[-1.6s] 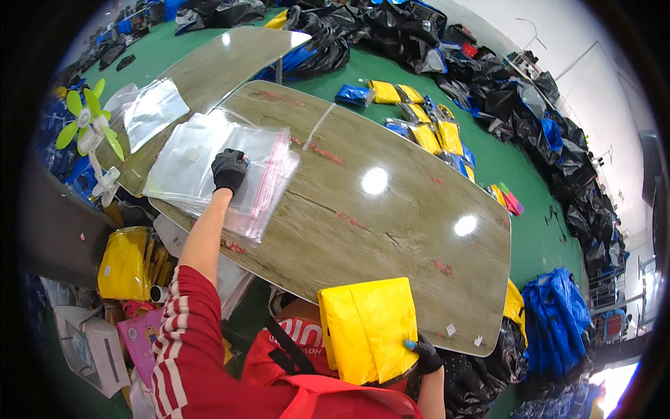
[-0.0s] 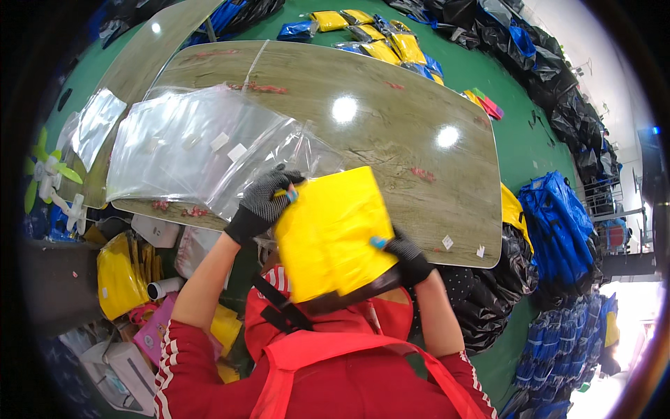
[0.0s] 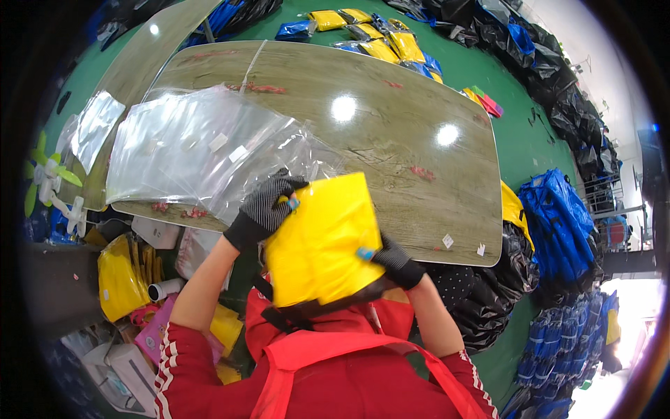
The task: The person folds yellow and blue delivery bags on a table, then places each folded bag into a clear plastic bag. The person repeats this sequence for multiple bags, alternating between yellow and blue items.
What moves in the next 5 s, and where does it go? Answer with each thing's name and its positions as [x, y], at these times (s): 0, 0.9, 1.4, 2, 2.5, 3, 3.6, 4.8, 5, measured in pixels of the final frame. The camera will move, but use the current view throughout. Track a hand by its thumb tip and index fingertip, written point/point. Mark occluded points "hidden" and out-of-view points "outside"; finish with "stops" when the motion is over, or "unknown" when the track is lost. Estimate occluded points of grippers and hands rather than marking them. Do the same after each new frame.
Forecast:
yellow and black delivery bag: [322, 246] [311, 268] [309, 273] [316, 278] [324, 278] [355, 289] [369, 288] [351, 290] [343, 287]
clear plastic bag: [285, 162] [326, 164] [333, 175] [341, 183] [361, 200] [388, 218] [394, 228] [362, 259] [347, 275]
left hand: [294, 201]/[295, 193] [262, 213]/[252, 195] [279, 232]/[282, 218] [284, 236]/[287, 221] [293, 246]/[299, 240] [312, 229]/[316, 222] [337, 280]/[335, 259] [312, 261]/[318, 251] [310, 278]/[311, 273]
right hand: [367, 246]/[362, 224] [360, 233]/[364, 225] [370, 264]/[368, 261] [360, 248]/[360, 234] [363, 275]/[355, 260] [393, 313]/[391, 285] [413, 297]/[408, 275] [385, 295]/[379, 285] [374, 305]/[366, 294]

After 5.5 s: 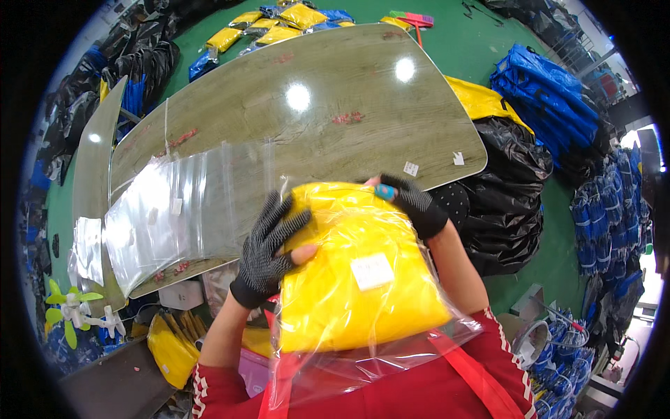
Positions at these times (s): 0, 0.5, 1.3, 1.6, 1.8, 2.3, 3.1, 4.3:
yellow and black delivery bag: [354, 270] [322, 211] [362, 224] [305, 251] [302, 252] [310, 241] stops
clear plastic bag: [361, 293] [322, 217] [363, 181] [300, 209] [297, 215] [308, 216] [304, 221] [299, 213]
left hand: [307, 248]/[291, 206] [269, 192]/[266, 187] [261, 109]/[271, 105] [243, 178]/[251, 186] [245, 188]/[255, 197] [229, 169]/[241, 163] [246, 162]/[256, 152] [213, 174]/[231, 170]
right hand: [376, 194]/[362, 192] [356, 177]/[357, 168] [329, 143]/[313, 127] [324, 156]/[306, 143] [338, 168]/[340, 179] [358, 130]/[367, 115] [257, 151]/[259, 140] [371, 127]/[364, 111]

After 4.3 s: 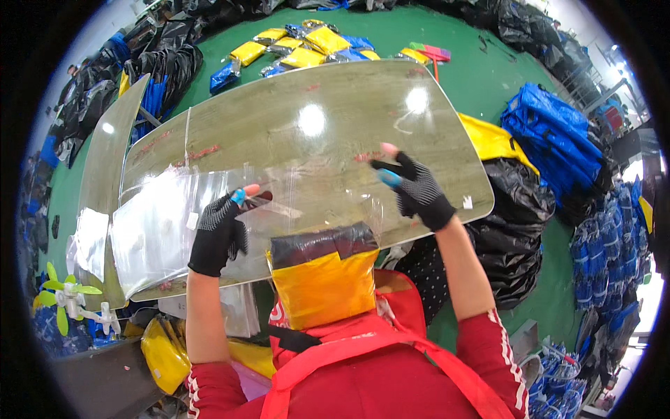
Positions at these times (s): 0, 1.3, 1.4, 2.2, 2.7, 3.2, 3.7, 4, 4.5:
yellow and black delivery bag: [325, 277] [307, 276] [316, 278] [331, 41] stops
clear plastic bag: [319, 246] [303, 269] [314, 267] [331, 42] stops
yellow and black delivery bag: [505, 162] [505, 162] [505, 162] [505, 162] [505, 162] [514, 176] [542, 245] [549, 247] [487, 227]
blue and black delivery bag: hidden hidden hidden hidden [495, 160] [481, 162] [489, 255] [499, 258] [516, 235]
thin adhesive backing strip: [351, 183] [387, 170] [387, 170] [387, 170] [387, 170] [387, 170] [387, 170] [387, 170] hidden
left hand: [239, 199]/[255, 196] [263, 270]/[251, 245] [287, 268]/[283, 242] [314, 121]/[372, 73] [494, 218]/[517, 183] [502, 221]/[506, 204] [526, 325]/[528, 319] [510, 339]/[512, 334] [375, 159]/[384, 150]
right hand: [393, 171]/[386, 153] [339, 226]/[329, 222] [333, 248]/[332, 231] [347, 233]/[347, 230] [499, 245]/[505, 252] [520, 235]/[530, 241] [542, 345]/[553, 347] [513, 247]/[526, 245] [455, 329]/[444, 322]

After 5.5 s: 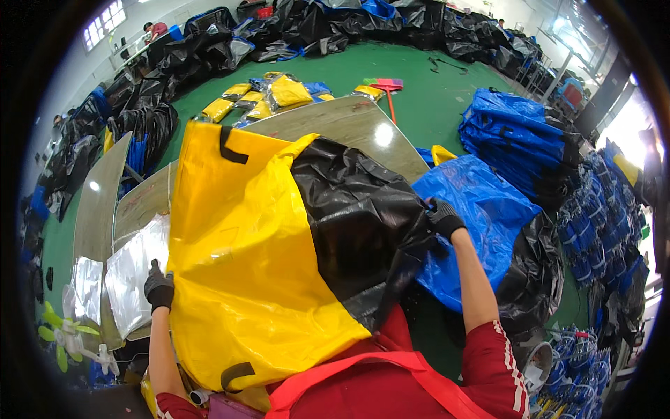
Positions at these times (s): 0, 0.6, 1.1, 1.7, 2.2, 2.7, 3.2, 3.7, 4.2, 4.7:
yellow and black delivery bag: [293, 251] [298, 235] [300, 237] [272, 237] [285, 210] [278, 210] [283, 224] [296, 223] [298, 238] [283, 238]
left hand: [170, 263]/[156, 252] [271, 223]/[257, 202] [351, 248]/[344, 204] [342, 236]/[344, 206] [351, 249]/[360, 221] [337, 213]/[341, 196] [272, 107]/[264, 97] [351, 236]/[349, 202] [344, 248]/[348, 221] [193, 368]/[191, 357]
right hand: [425, 197]/[430, 199] [443, 147]/[448, 157] [413, 236]/[423, 232] [334, 220]/[344, 201] [382, 124]/[389, 120] [337, 122]/[354, 115] [382, 137]/[394, 124] [400, 143]/[417, 139] [372, 184]/[364, 158] [374, 203]/[374, 176]

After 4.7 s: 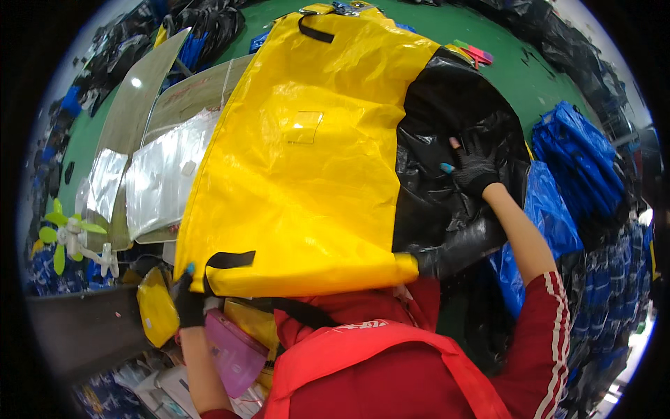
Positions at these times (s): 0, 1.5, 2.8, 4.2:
yellow and black delivery bag: [345, 168] [352, 192] [370, 177] [371, 167]
left hand: [201, 285]/[202, 272] [287, 112]/[287, 96] [393, 162]/[397, 127] [356, 158]/[364, 127]
right hand: [450, 165]/[457, 138] [447, 172]/[435, 161] [463, 211]/[457, 189] [456, 173]/[463, 174]

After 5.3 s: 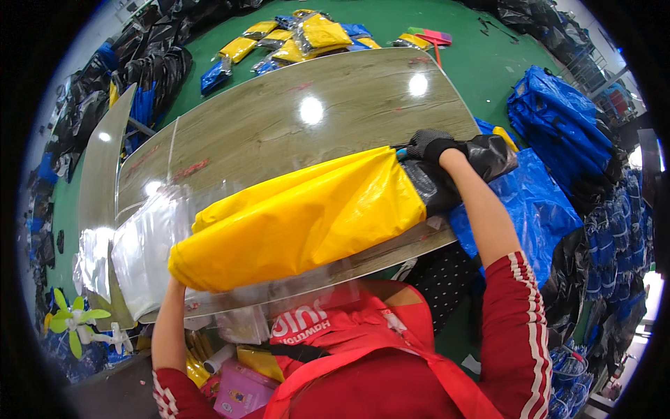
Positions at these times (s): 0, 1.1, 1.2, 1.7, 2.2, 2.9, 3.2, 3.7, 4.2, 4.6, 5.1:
yellow and black delivery bag: [335, 209] [353, 209] [350, 208] [355, 203] [296, 213] [294, 207] [294, 209] [371, 187] [368, 196] [378, 248] [402, 226]
left hand: [229, 253]/[229, 225] [401, 226]/[397, 190] [401, 226]/[396, 189] [426, 212]/[415, 169] [332, 243]/[332, 207] [198, 227]/[190, 210] [187, 219]/[196, 205] [426, 187]/[409, 173] [387, 171]/[395, 145] [369, 204]/[374, 191] [348, 252]/[328, 236]
right hand: [402, 153]/[416, 148] [435, 157]/[440, 141] [454, 160]/[453, 147] [480, 185]/[486, 176] [334, 241]/[341, 186] [274, 213]/[281, 181] [283, 223]/[284, 196] [308, 221]/[302, 201] [381, 225]/[409, 185] [415, 260]/[420, 236] [437, 251]/[436, 231]

